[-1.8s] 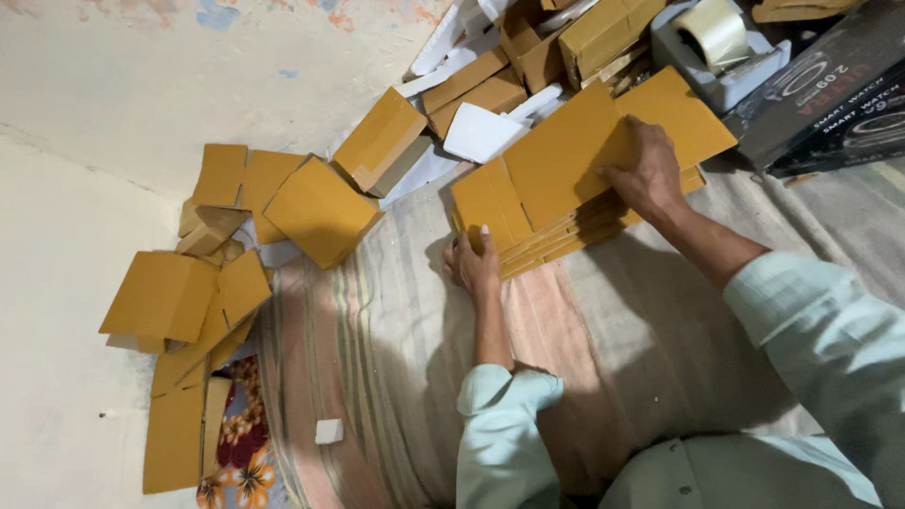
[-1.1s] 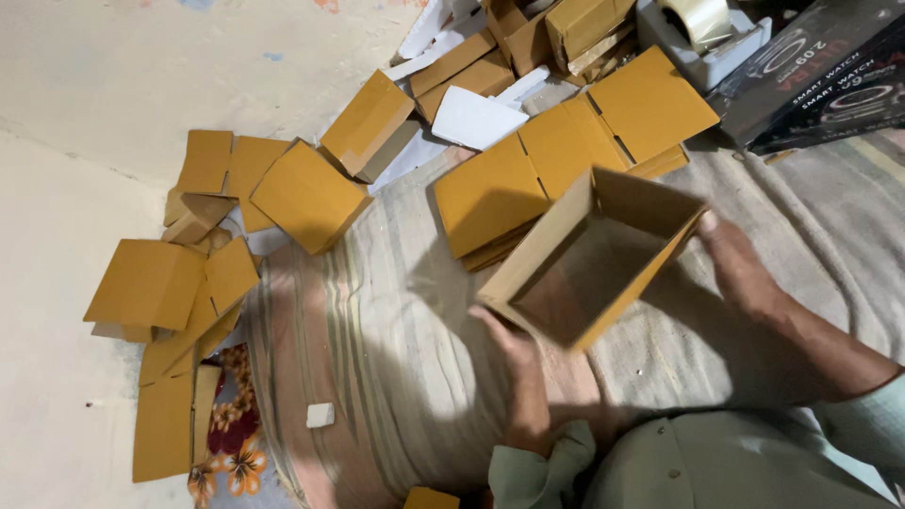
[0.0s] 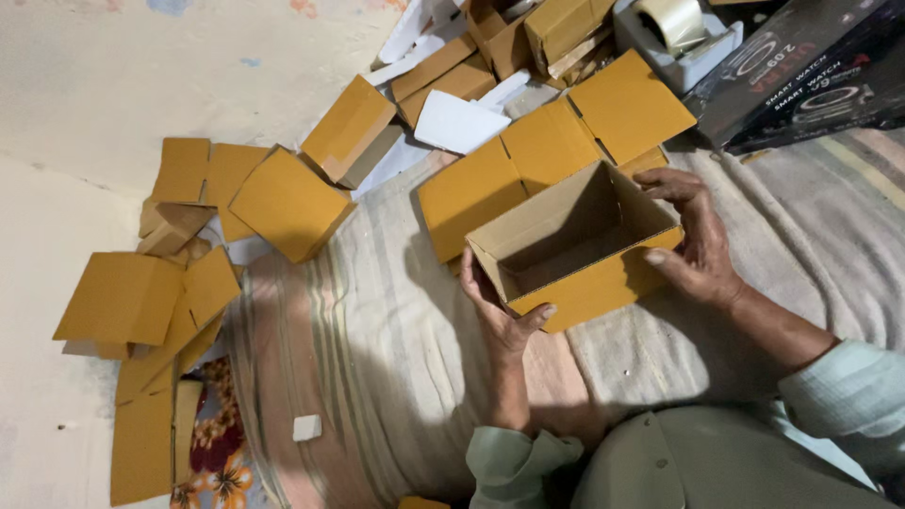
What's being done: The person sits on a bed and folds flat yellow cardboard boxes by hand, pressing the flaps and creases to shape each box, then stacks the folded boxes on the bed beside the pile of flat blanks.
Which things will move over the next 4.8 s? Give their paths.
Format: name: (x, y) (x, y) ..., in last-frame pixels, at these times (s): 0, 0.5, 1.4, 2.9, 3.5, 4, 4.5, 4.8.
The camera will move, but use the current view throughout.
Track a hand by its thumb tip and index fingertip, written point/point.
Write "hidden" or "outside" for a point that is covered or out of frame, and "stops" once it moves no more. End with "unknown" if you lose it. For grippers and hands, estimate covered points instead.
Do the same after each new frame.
yellow cardboard box: (574, 249) (575, 259) (591, 254) (579, 268) (578, 270) (580, 268) (575, 263) (575, 255)
left hand: (546, 312)/(468, 250) (528, 282)/(501, 255) (531, 307)/(499, 247) (542, 225)/(532, 235) (545, 235)/(539, 234) (544, 238)/(537, 227) (549, 242)/(537, 219) (588, 302)/(563, 252)
right hand: (649, 253)/(650, 197) (627, 231)/(626, 197) (519, 292)/(506, 238) (569, 217)/(576, 208) (560, 230)/(559, 209) (559, 240)/(551, 215) (586, 232)/(585, 201) (583, 260)/(575, 206)

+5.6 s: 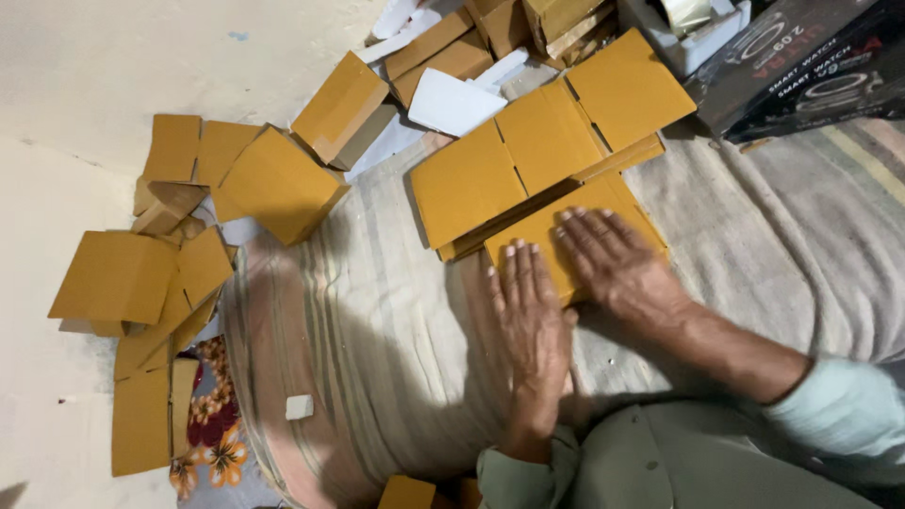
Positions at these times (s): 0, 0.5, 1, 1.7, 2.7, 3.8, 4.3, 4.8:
left hand: (579, 312)/(530, 248) (564, 284)/(540, 235) (563, 281)/(538, 234) (568, 312)/(519, 256) (532, 225)/(522, 223) (541, 215)/(533, 223) (535, 211)/(526, 225) (537, 208)/(530, 217)
right hand: (576, 293)/(560, 224) (569, 296)/(557, 231) (565, 300)/(548, 237) (589, 293)/(577, 223) (554, 218)/(557, 207) (550, 221)/(569, 214) (559, 215)/(577, 209) (546, 208)/(562, 202)

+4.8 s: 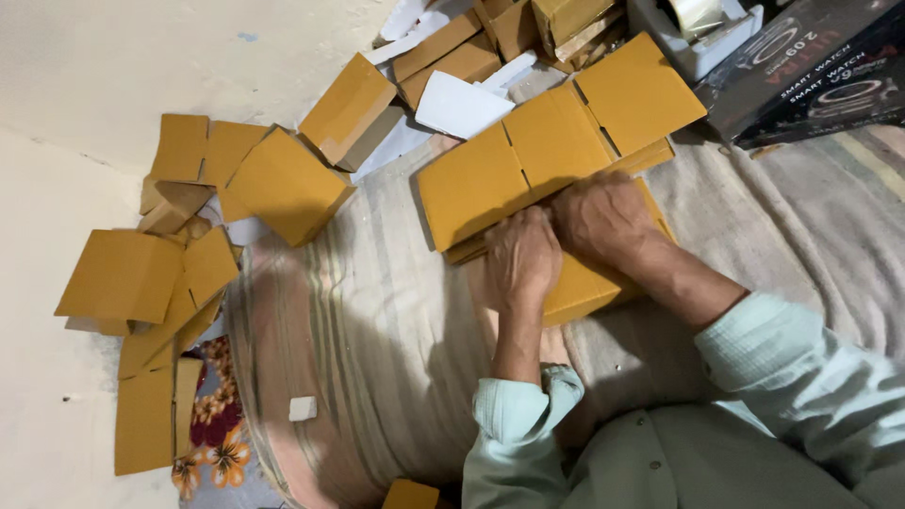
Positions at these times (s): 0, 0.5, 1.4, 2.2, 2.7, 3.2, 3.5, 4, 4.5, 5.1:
yellow cardboard box: (580, 259) (581, 260) (576, 253) (577, 250) (578, 251) (578, 252) (584, 255) (586, 256) (594, 272) (596, 286)
left hand: (544, 212)/(538, 221) (553, 225)/(543, 230) (583, 318)/(520, 254) (600, 309)/(527, 247) (603, 310)/(526, 249) (547, 258)/(533, 240) (552, 244)/(517, 222) (532, 269)/(509, 239) (535, 327)/(543, 278) (550, 297)/(508, 259)
right hand: (553, 213)/(570, 206) (559, 219)/(578, 217) (611, 275)/(594, 213) (599, 301)/(604, 213) (594, 307)/(605, 214) (571, 255)/(572, 210) (570, 239)/(581, 189) (624, 242)/(638, 222) (660, 299)/(636, 224) (653, 282)/(659, 210)

